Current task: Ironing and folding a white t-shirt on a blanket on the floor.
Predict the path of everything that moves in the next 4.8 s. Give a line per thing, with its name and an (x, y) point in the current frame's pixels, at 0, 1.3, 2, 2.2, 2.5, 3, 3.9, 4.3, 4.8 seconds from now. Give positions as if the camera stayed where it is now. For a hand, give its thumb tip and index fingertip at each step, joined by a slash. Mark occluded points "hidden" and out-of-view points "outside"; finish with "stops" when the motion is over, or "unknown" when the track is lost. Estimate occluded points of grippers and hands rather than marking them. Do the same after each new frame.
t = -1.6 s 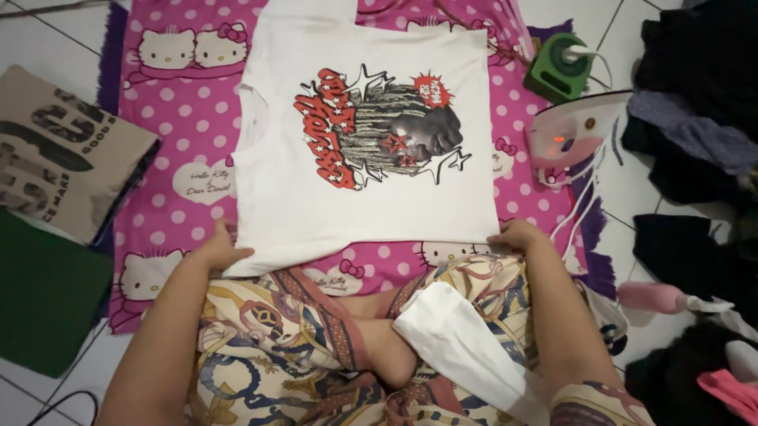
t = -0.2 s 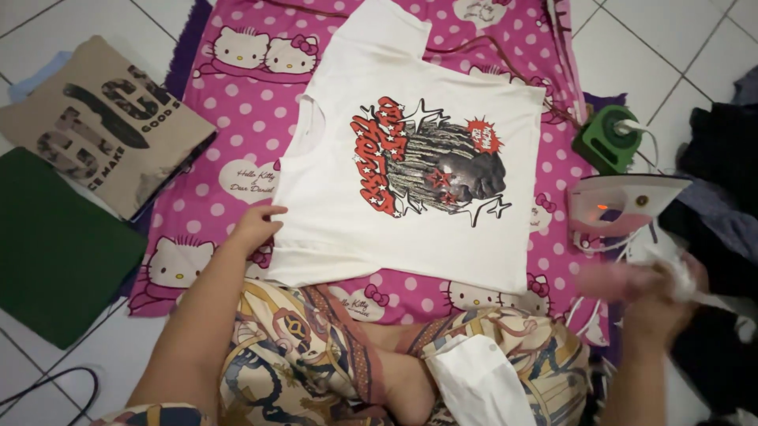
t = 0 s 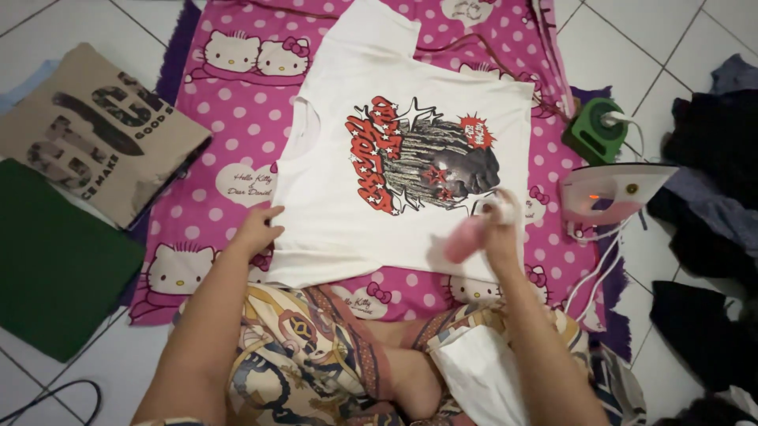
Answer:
pink spray bottle: (474, 233) (401, 267) (426, 269) (486, 269) (551, 277) (470, 200) (666, 351) (667, 341) (667, 341)
pink and white iron: (609, 196) (609, 196) (609, 196) (609, 196) (609, 196) (609, 196) (609, 196) (609, 196) (488, 175)
left hand: (283, 230)/(282, 208) (278, 226)/(275, 214) (282, 227)/(272, 218) (281, 226)/(271, 216) (277, 226)/(266, 217) (273, 230)/(261, 221) (265, 229)/(265, 213) (276, 212)/(279, 193) (287, 212)/(285, 186)
right hand: (488, 208)/(497, 190) (383, 238)/(384, 231) (397, 254)/(396, 240) (454, 260)/(457, 247) (519, 273)/(521, 255) (467, 162)/(471, 158) (696, 340)/(743, 370) (587, 224)/(624, 223) (494, 189)/(510, 179)

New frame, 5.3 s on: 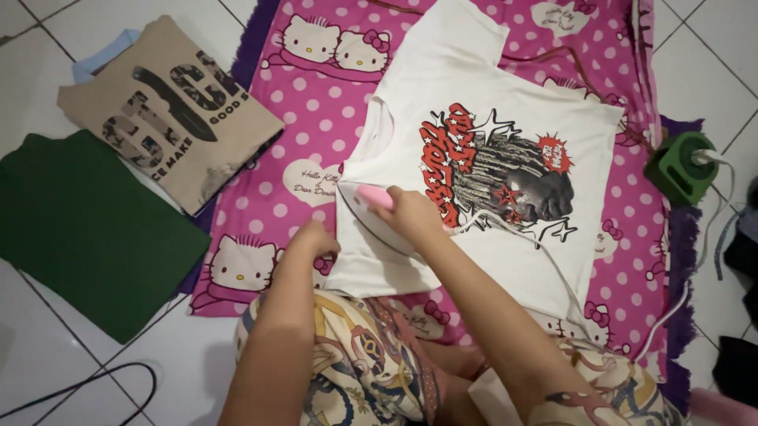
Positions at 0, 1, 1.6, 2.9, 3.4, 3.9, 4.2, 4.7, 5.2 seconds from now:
white graphic t-shirt: (480, 178) (473, 176) (462, 176) stops
pink and white iron: (381, 215) (655, 259) (693, 265) (701, 250) (672, 254) (675, 251) (679, 249) (673, 250) (673, 255)
left hand: (337, 251)/(324, 240) (333, 184)/(325, 185) (372, 228)/(367, 190) (409, 278)/(426, 245) stops
right hand: (370, 209)/(389, 202) (664, 254)/(666, 258) (709, 284)/(685, 278) (677, 262)/(697, 262) (654, 254)/(682, 263) (649, 252)/(702, 263) (657, 250)/(699, 264) (651, 252)/(697, 265) (655, 253)/(704, 271)

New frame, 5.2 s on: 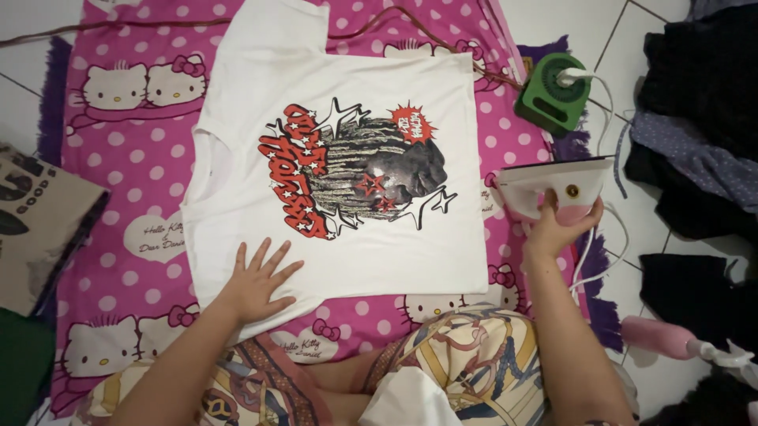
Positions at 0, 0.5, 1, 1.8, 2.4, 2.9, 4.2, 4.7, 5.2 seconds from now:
white graphic t-shirt: (336, 173) (342, 172) (357, 190) (339, 308) (288, 121) (319, 110) (338, 175) (343, 182) (343, 184)
left hand: (294, 298)/(301, 260) (250, 296)/(210, 284) (192, 311)/(203, 296) (142, 328)/(165, 309) outside (121, 180)/(113, 158) (196, 269)/(193, 259) (191, 282)/(187, 265) (231, 273)/(223, 260)
right hand: (548, 192)/(599, 196) (479, 268)/(490, 265) (541, 287)/(531, 269) (536, 302)/(523, 282) (632, 5)/(620, 8) (503, 179)/(502, 180) (489, 255)/(495, 258) (486, 268)/(494, 270) (475, 246)/(493, 248)

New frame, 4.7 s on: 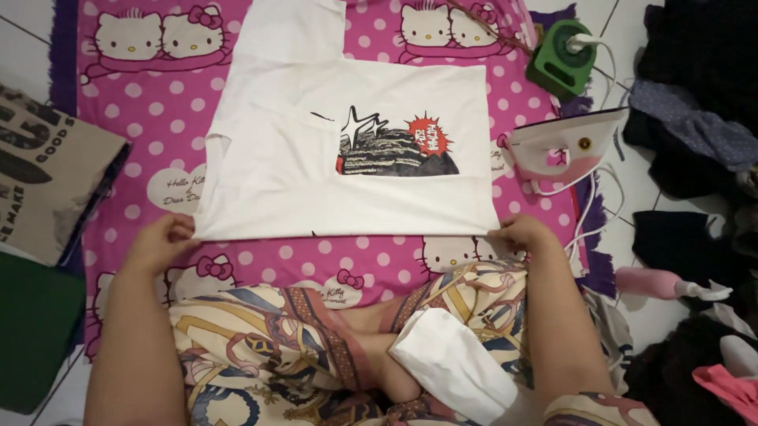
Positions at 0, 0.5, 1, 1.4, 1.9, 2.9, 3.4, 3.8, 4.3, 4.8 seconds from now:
pink and white iron: (563, 148) (563, 148) (563, 148) (553, 130) (364, 214) (383, 210) (474, 207) (547, 212) (258, 229) (333, 220)
left hand: (198, 245)/(193, 229) (243, 234)/(234, 221) (267, 242)/(269, 203) (261, 239)/(255, 212) (283, 267)/(282, 216) (331, 239)/(284, 192) (321, 242)/(265, 191) (248, 215)/(240, 198) (213, 237)/(199, 236) (247, 229)/(237, 197)
right hand: (487, 233)/(493, 236) (476, 212)/(493, 215) (510, 185)/(520, 185) (544, 151)/(579, 140) (352, 223)/(371, 208) (370, 216)/(388, 202) (468, 206)/(480, 193) (531, 208)/(552, 192) (246, 236)/(267, 217) (323, 227)/(343, 208)

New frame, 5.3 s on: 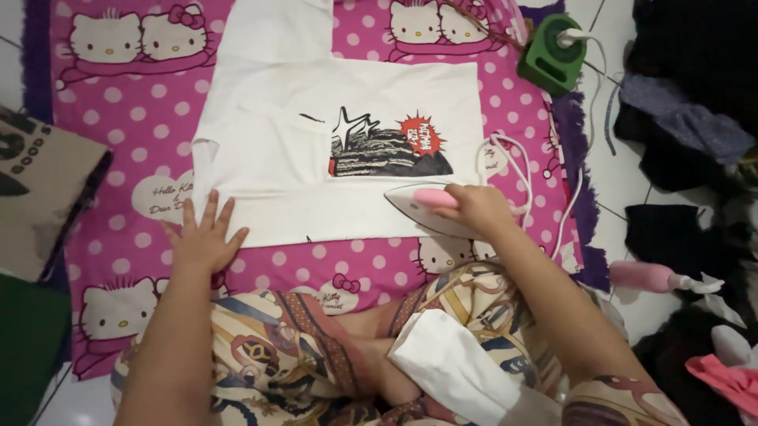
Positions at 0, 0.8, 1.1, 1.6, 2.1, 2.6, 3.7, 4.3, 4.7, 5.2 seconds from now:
white graphic t-shirt: (339, 149) (339, 149) (339, 149) (339, 149) (339, 149) (339, 149) (347, 144) (350, 153) stops
pink and white iron: (441, 207) (386, 225) (447, 230) (467, 215) (558, 181) (557, 140) (564, 141) stops
left hand: (247, 231)/(230, 199) (204, 210)/(184, 215) (206, 212)/(185, 220) (205, 215)/(183, 222) (204, 220)/(183, 229) (204, 217)/(185, 202) (254, 195)/(250, 180) (297, 213)/(290, 179) (222, 102)/(198, 104) (229, 64)/(212, 53)
right hand: (433, 213)/(450, 196) (371, 251)/(384, 230) (447, 247)/(448, 226) (459, 225)/(469, 204) (539, 175)/(567, 173) (550, 162)/(572, 147) (334, 208)/(318, 201) (365, 208)/(372, 173) (445, 105)/(438, 84) (461, 76)/(458, 71)

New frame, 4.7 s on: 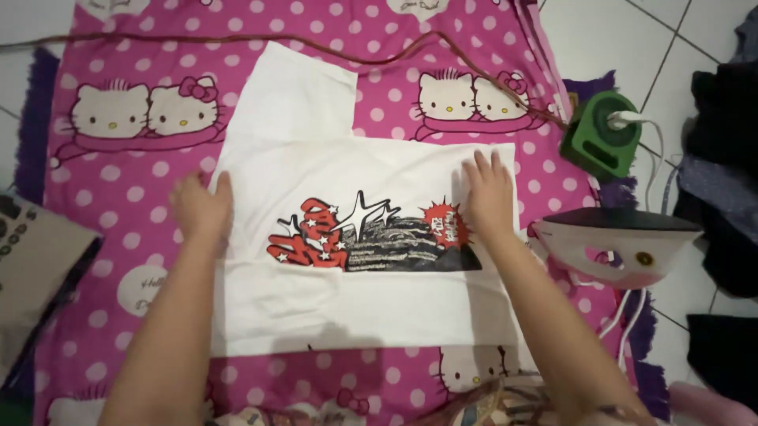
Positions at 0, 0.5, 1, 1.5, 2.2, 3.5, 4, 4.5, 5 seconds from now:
white graphic t-shirt: (365, 237) (366, 233) (358, 267) (370, 265) (361, 279) (359, 276) (357, 275) stops
left hand: (224, 175)/(198, 175) (237, 128)/(220, 116) (210, 300)/(223, 285) (222, 286)/(222, 275) (225, 274)/(229, 254) (314, 303)/(320, 296) (322, 380)/(310, 368) (319, 282)/(290, 236) (416, 347)/(417, 294)
right hand: (474, 187)/(467, 163) (493, 152)/(490, 145) (515, 281)/(518, 258) (506, 282)/(512, 286) (493, 283)/(496, 271) (478, 314)/(475, 306) (492, 310)/(491, 307) (478, 278)/(494, 246) (593, 269)/(625, 268)

